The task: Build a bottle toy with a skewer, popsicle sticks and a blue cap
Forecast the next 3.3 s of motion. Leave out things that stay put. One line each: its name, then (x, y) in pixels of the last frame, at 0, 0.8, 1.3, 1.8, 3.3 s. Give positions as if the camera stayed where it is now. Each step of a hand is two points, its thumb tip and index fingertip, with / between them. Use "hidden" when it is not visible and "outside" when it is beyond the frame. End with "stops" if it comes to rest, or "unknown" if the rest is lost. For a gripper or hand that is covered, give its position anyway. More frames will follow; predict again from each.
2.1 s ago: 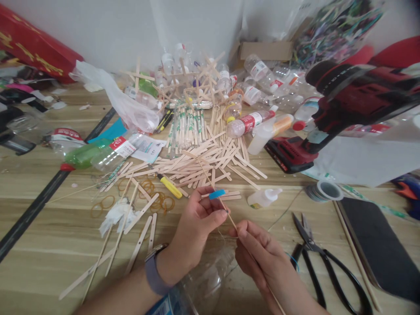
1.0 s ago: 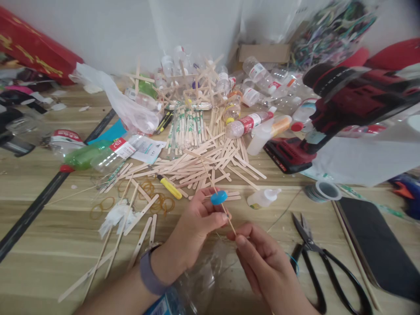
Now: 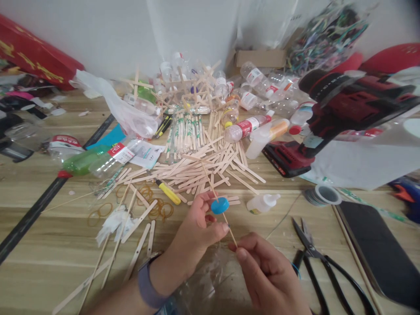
right hand: (237, 243)/(231, 261) (236, 244)/(231, 263) (233, 235)/(234, 254) (234, 233)/(233, 252) (233, 237)/(234, 257)

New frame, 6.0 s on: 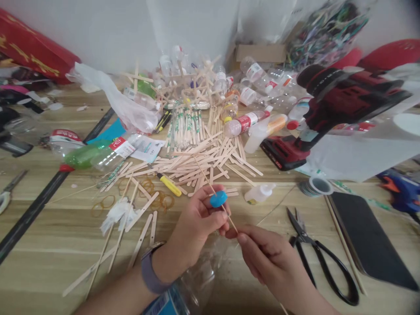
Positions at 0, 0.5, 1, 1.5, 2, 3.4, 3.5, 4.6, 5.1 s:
wooden skewer with blue cap and popsicle-stick rotor: (221, 204) (226, 208) (227, 211) (228, 212) (228, 213) (227, 214) stops
left hand: (229, 215)/(222, 191) (232, 217)/(225, 193) (235, 218)/(225, 194) (236, 217)/(225, 194) (236, 218)/(225, 194) (235, 221)/(226, 197) stops
right hand: (235, 232)/(221, 241) (238, 236)/(229, 245) (238, 237)/(229, 241) (238, 237)/(228, 242) (238, 237)/(230, 243) (236, 238)/(224, 243) (236, 238)/(225, 245) stops

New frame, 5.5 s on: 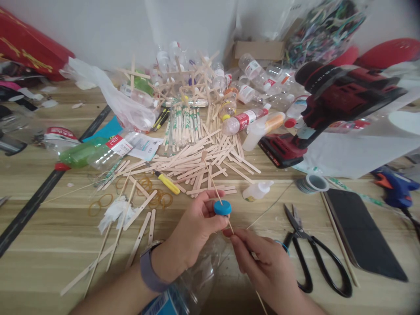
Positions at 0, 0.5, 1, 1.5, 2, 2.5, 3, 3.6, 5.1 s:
right hand: (233, 236)/(225, 248) (232, 236)/(225, 248) (232, 237)/(223, 247) (233, 234)/(221, 239) (234, 232)/(228, 246) (234, 234)/(223, 241) (234, 234)/(224, 240) (234, 235)/(231, 250) (233, 232)/(232, 252)

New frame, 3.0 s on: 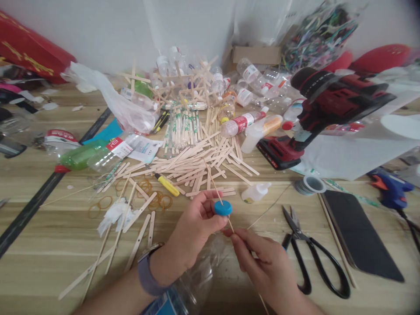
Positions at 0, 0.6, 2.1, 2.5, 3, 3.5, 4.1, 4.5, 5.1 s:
left hand: (229, 218)/(221, 196) (228, 219)/(221, 196) (229, 217)/(226, 198) (227, 217)/(226, 206) (228, 216)/(224, 194) (229, 216)/(225, 199) stops
right hand: (233, 235)/(223, 242) (232, 236)/(230, 251) (232, 233)/(230, 253) (232, 231)/(232, 254) (232, 231)/(230, 249) (234, 232)/(231, 249) (235, 233)/(230, 246) (235, 232)/(232, 247) (235, 230)/(237, 252)

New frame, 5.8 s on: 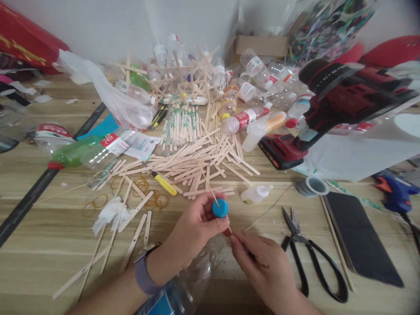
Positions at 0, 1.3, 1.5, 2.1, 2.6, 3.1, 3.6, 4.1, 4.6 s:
wooden skewer with blue cap and popsicle-stick rotor: (222, 211) (224, 207) (223, 207) (212, 187) (205, 175) (233, 164) (204, 192) (208, 199) (189, 204)
clear plastic bottle with blue label: (173, 289) (173, 289) (147, 307) (131, 310) outside (149, 306) (147, 301) (152, 297) outside
left hand: (233, 220)/(226, 197) (173, 264)/(169, 232) outside/(159, 251) outside/(132, 271) outside/(150, 270) outside/(168, 250) (167, 310)/(158, 240) outside/(164, 243) (180, 238)/(187, 210)
right hand: (232, 236)/(231, 253) (229, 223)/(219, 230) (228, 224)/(221, 232) (196, 207)/(205, 216) (195, 192)/(201, 205) (216, 177)/(218, 188) (191, 204)/(198, 218) (193, 215)/(191, 227) (181, 220)/(183, 235)

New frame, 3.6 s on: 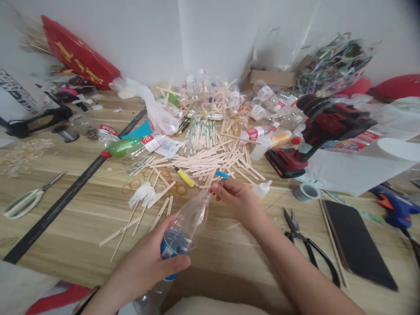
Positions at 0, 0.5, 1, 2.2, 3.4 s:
wooden skewer with blue cap and popsicle-stick rotor: (220, 178) (225, 177) (211, 182) (219, 186) (236, 173)
clear plastic bottle with blue label: (173, 249) (179, 243) (170, 257) (160, 266) (153, 277)
left hand: (188, 254)/(179, 216) (193, 255)/(185, 215) (203, 201)/(206, 191) (205, 204)/(199, 220) (200, 217)/(194, 234)
right hand: (211, 183)/(214, 197) (214, 186)/(211, 195) (205, 190)/(204, 204) (218, 185)/(216, 184) (229, 169)/(227, 171)

